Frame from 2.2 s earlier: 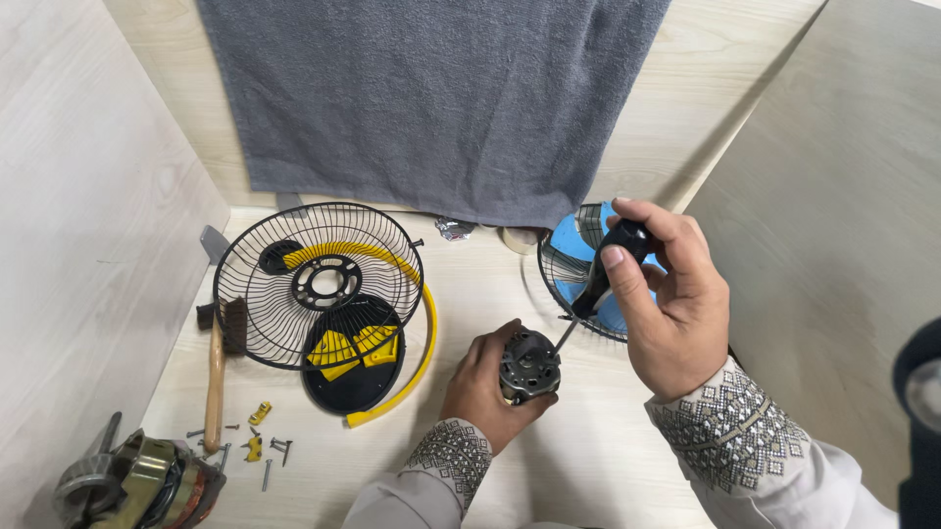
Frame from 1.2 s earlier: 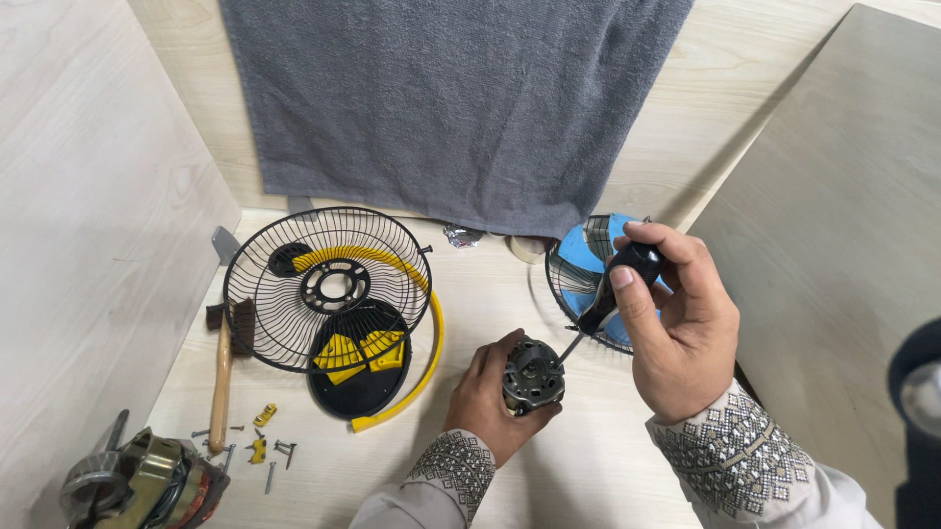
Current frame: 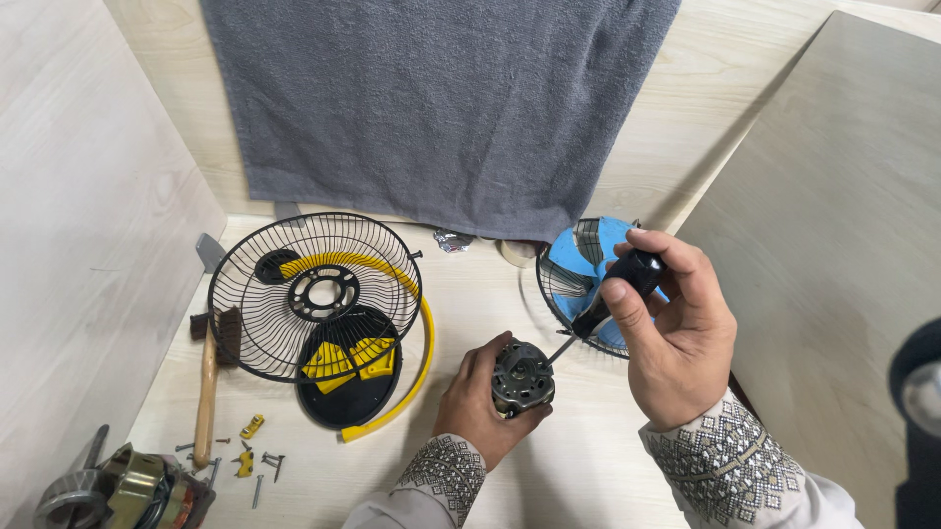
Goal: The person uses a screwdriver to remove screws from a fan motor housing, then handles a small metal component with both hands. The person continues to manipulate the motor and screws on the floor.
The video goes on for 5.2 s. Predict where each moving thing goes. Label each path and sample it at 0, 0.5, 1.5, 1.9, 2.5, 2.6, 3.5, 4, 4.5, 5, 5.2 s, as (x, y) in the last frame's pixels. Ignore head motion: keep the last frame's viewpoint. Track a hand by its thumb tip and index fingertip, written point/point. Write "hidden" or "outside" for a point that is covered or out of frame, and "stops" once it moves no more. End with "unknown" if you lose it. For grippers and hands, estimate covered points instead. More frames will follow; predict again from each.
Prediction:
right hand: (607, 288)/(632, 240) (643, 279)/(645, 236) (621, 279)/(639, 239) (626, 276)/(643, 240) (643, 279)/(647, 233) (636, 280)/(645, 237) (625, 277)/(641, 237) (629, 278)/(647, 233) (642, 279)/(656, 227) (630, 277)/(650, 229) (634, 275)/(655, 219)

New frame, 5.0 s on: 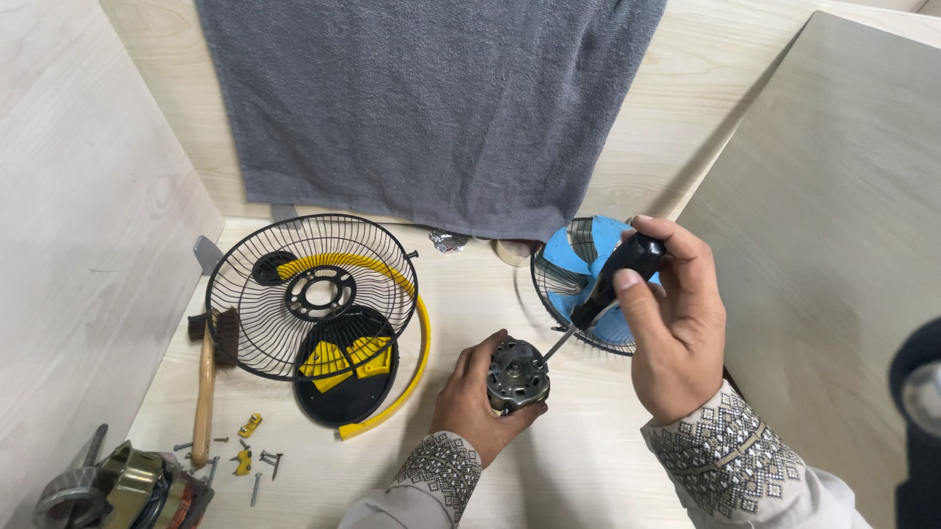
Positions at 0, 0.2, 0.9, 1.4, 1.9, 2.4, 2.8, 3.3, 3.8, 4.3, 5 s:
black-handled screwdriver: (600, 297) (600, 292) (577, 357) (569, 361) (569, 368) (572, 368) (576, 366) (591, 356) (580, 406) (563, 408) (559, 410)
left hand: (544, 411)/(503, 331) (545, 411)/(503, 331) (543, 408)/(502, 329) (543, 410)/(504, 331) (543, 414)/(506, 332) (543, 413)/(506, 333) (542, 414)/(505, 332) (542, 413)/(506, 332) (549, 411)/(506, 331) (506, 362)/(510, 331) (459, 359)/(461, 359)
right hand: (624, 273)/(642, 226) (627, 271)/(647, 216) (545, 369)/(553, 354) (541, 375)/(549, 363) (545, 381)/(547, 365) (547, 377)/(547, 360) (541, 377)/(551, 365) (563, 358)/(563, 345) (549, 343)/(546, 343) (528, 352)/(527, 350) (517, 365)/(517, 358)

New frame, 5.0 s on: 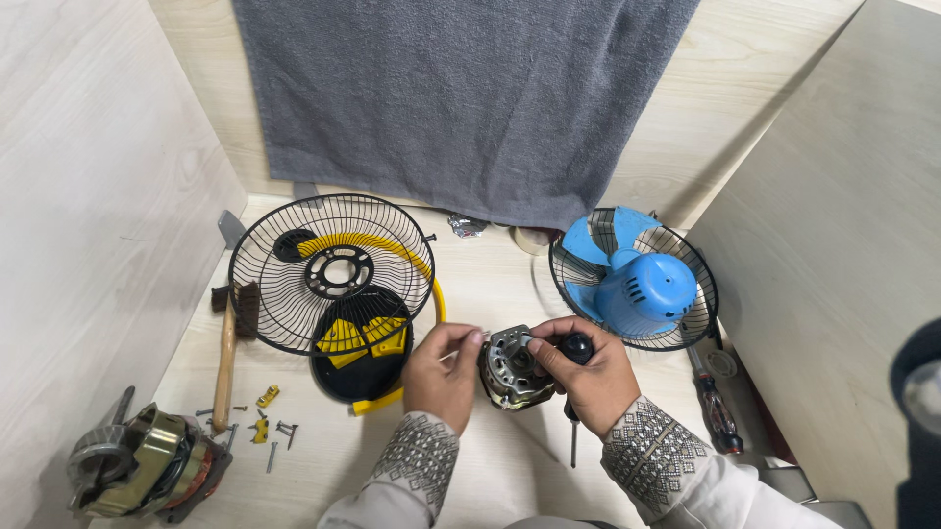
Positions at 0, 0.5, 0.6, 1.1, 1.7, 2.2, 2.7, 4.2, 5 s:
black-handled screwdriver: (573, 394) (567, 397) (568, 397) (580, 394) (612, 375) (667, 296) (630, 296) (617, 292) (614, 296)
small round metal fan motor: (518, 367) (509, 371) (510, 371) (520, 372) (531, 354) stops
small silver screw: (454, 353) (315, 417) (310, 415) (300, 412) stops
left hand: (474, 340)/(476, 340) (312, 423)/(303, 420) (308, 421)/(296, 416) (478, 380)/(455, 334) (557, 388)/(513, 320) (565, 384)/(510, 310) (560, 386)/(506, 315) stops
right hand: (533, 348)/(533, 341) (523, 354)/(524, 347) (525, 355)/(525, 348) (538, 356)/(535, 348) (574, 320)/(575, 313) (696, 250)/(699, 229) (654, 254)/(662, 228) (635, 264)/(650, 218) (645, 258)/(657, 220)

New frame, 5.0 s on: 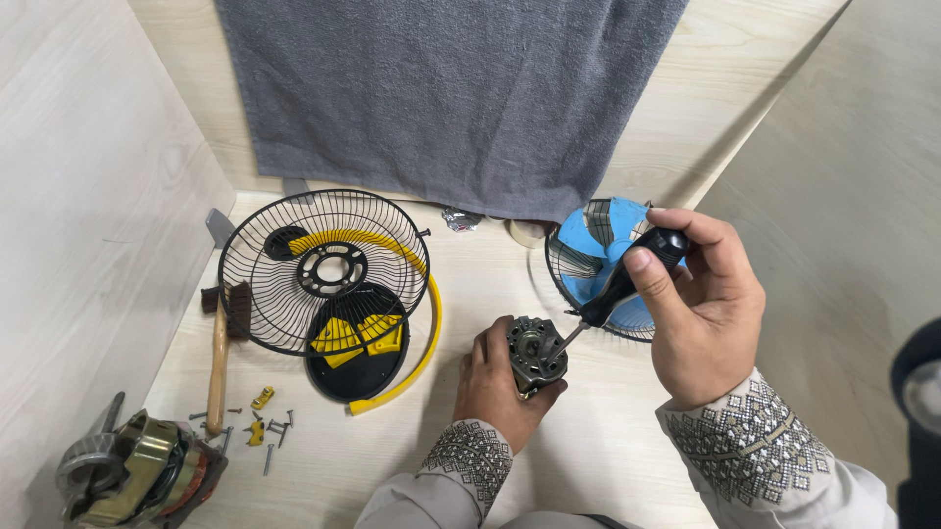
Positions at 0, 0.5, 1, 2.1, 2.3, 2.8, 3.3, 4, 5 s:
right hand: (645, 255)/(657, 214) (652, 253)/(668, 214) (652, 257)/(661, 215) (641, 261)/(648, 218) (636, 260)/(646, 219) (657, 256)/(665, 218) (637, 260)/(654, 212) stops

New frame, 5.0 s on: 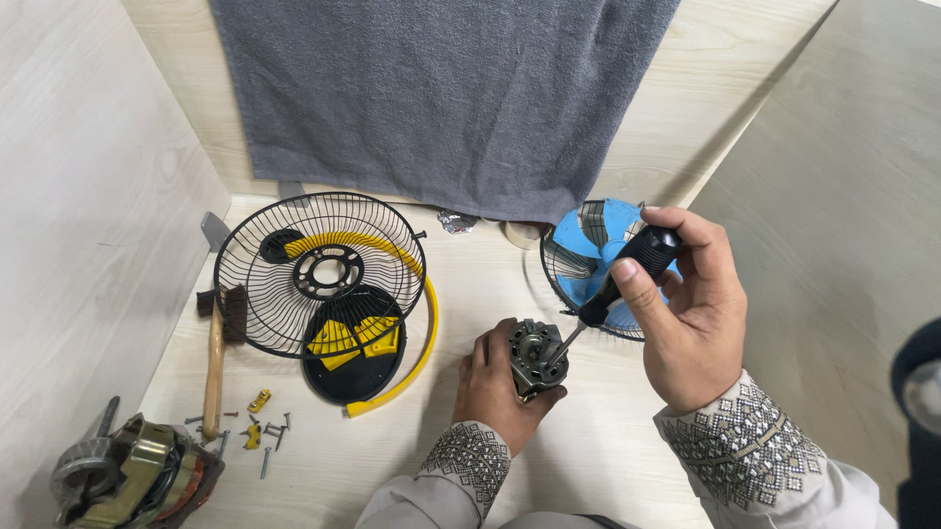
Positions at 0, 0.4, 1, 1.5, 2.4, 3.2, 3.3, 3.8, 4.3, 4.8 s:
black-handled screwdriver: (609, 294) (610, 295) (611, 293) (610, 291) (610, 290) (668, 349) (639, 320) (608, 444) (596, 449) (594, 451)
left hand: (561, 399)/(508, 318) (560, 397)/(507, 317) (561, 397)/(507, 318) (560, 397)/(507, 317) (559, 399)/(505, 319) (555, 393)/(505, 316) (554, 395)/(506, 316) (536, 415)/(511, 317) (514, 374)/(500, 341) (519, 369)/(508, 357)
right hand: (630, 263)/(654, 215) (638, 262)/(660, 214) (641, 259)/(655, 214) (637, 263)/(664, 215) (640, 261)/(655, 211) (631, 282)/(631, 250) (596, 312)/(594, 288) (547, 365)/(540, 346) (546, 360)/(535, 357) (545, 358)/(536, 360)

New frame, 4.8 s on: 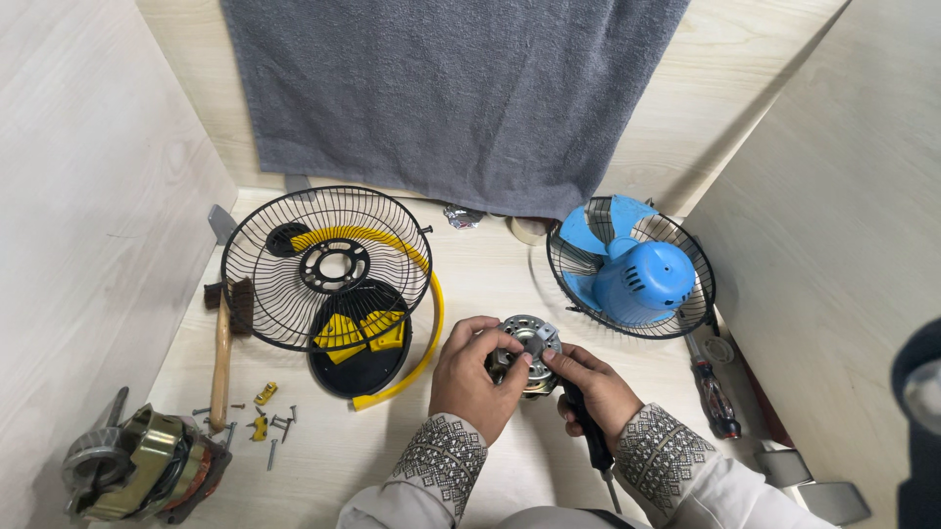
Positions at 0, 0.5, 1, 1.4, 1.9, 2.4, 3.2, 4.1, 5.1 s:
small silver screw: (523, 353) (524, 352) (525, 352) (528, 349) (527, 348) (526, 345) (501, 335) hidden hidden
left hand: (524, 363)/(513, 350) (523, 364)/(514, 346) (521, 363)/(519, 347) (525, 360)/(520, 346) (525, 357)/(521, 345) (526, 358)/(518, 341) (506, 338)/(496, 336) (290, 429)/(273, 421) (519, 355)/(505, 329)

